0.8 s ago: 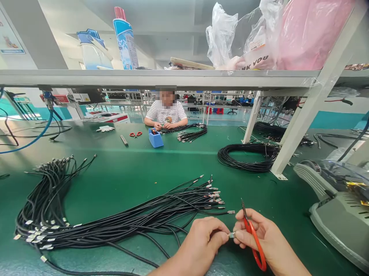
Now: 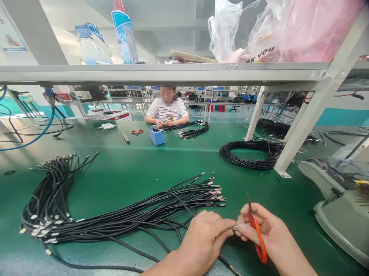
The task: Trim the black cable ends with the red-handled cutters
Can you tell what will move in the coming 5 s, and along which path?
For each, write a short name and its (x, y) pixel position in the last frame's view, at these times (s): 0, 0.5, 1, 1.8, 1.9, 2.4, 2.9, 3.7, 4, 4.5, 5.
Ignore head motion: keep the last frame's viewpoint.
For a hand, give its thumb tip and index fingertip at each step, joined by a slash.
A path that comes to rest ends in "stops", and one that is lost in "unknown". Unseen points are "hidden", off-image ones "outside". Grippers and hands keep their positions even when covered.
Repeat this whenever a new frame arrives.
red-handled cutters: (256, 232) (257, 245) (247, 231) (254, 233) (253, 234) (249, 233) (214, 204) (231, 232) (226, 234) (224, 233) (222, 231)
black cable with connector: hidden (218, 205) (223, 221) (227, 229) (228, 232) (224, 246) (224, 246) hidden hidden hidden hidden
black cable with connector: hidden hidden hidden hidden hidden (203, 204) (201, 204) (212, 215) stops
left hand: (233, 231)/(241, 232) (216, 216)/(219, 223) (212, 220)/(218, 223) (223, 227)/(233, 232) (225, 233)/(235, 238) (196, 208)/(200, 208) (191, 198)/(195, 201) (212, 221)/(216, 231) (211, 220)/(215, 233) (209, 219)/(214, 234) (209, 218)/(215, 231)
right hand: (237, 223)/(239, 217) (238, 246)/(242, 237) (233, 225)/(237, 219) (236, 227)/(242, 221) (235, 230)/(241, 224) (235, 221)/(235, 217) (208, 200)/(210, 198) (219, 232)/(226, 216) (218, 233)/(223, 216) (221, 229)/(222, 213) (218, 230)/(219, 216)

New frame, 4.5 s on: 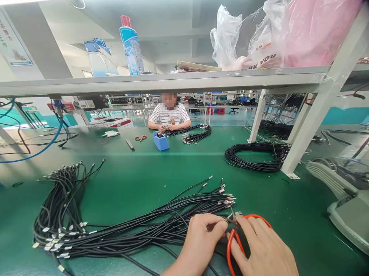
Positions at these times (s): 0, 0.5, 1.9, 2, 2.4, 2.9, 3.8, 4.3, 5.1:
red-handled cutters: (240, 238) (238, 237) (265, 228) (268, 230) (266, 235) (277, 234) (281, 236) (260, 232) (256, 232)
black cable with connector: (227, 219) (228, 219) (238, 245) (246, 267) hidden hidden hidden hidden hidden
black cable with connector: hidden hidden hidden hidden (241, 231) (246, 229) (250, 229) (240, 216) (240, 214)
left hand: (225, 223)/(231, 239) (224, 222)/(231, 237) (234, 242)/(243, 250) (243, 260)/(250, 272) (246, 266)/(249, 272) (236, 229)/(243, 236) (246, 230)/(256, 242) (246, 221)/(245, 225) (244, 222)/(246, 227)
right hand: (236, 235)/(236, 218) (234, 235)/(234, 220) (253, 217)/(254, 214) (253, 218)/(255, 216) (254, 229)/(251, 227) (253, 219)/(254, 220) (251, 226)/(258, 223) (251, 228)/(252, 215) (261, 222)/(259, 209)

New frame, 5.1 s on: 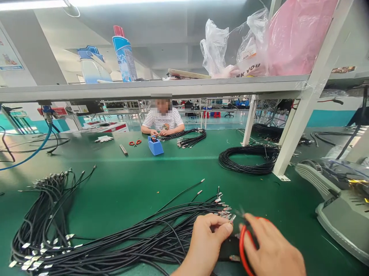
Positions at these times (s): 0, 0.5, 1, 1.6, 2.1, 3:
red-handled cutters: (247, 238) (269, 230) (269, 238) (268, 240) (262, 243) (243, 235)
black cable with connector: (231, 220) (241, 270) (241, 270) (241, 270) (241, 270) hidden
black cable with connector: hidden (234, 240) (241, 231) (245, 272) hidden hidden
black cable with connector: hidden hidden (240, 242) (235, 242) (239, 231) (230, 217)
left hand: (234, 228)/(237, 233) (232, 242)/(235, 245) (236, 232)/(250, 237) (231, 239)/(234, 244) (235, 235)/(246, 244) (230, 223)/(234, 234)
right hand: (251, 227)/(250, 214) (253, 214)/(255, 215) (245, 223)/(244, 221) (249, 224)/(248, 218) (243, 229)/(242, 224) (245, 234)/(238, 218)

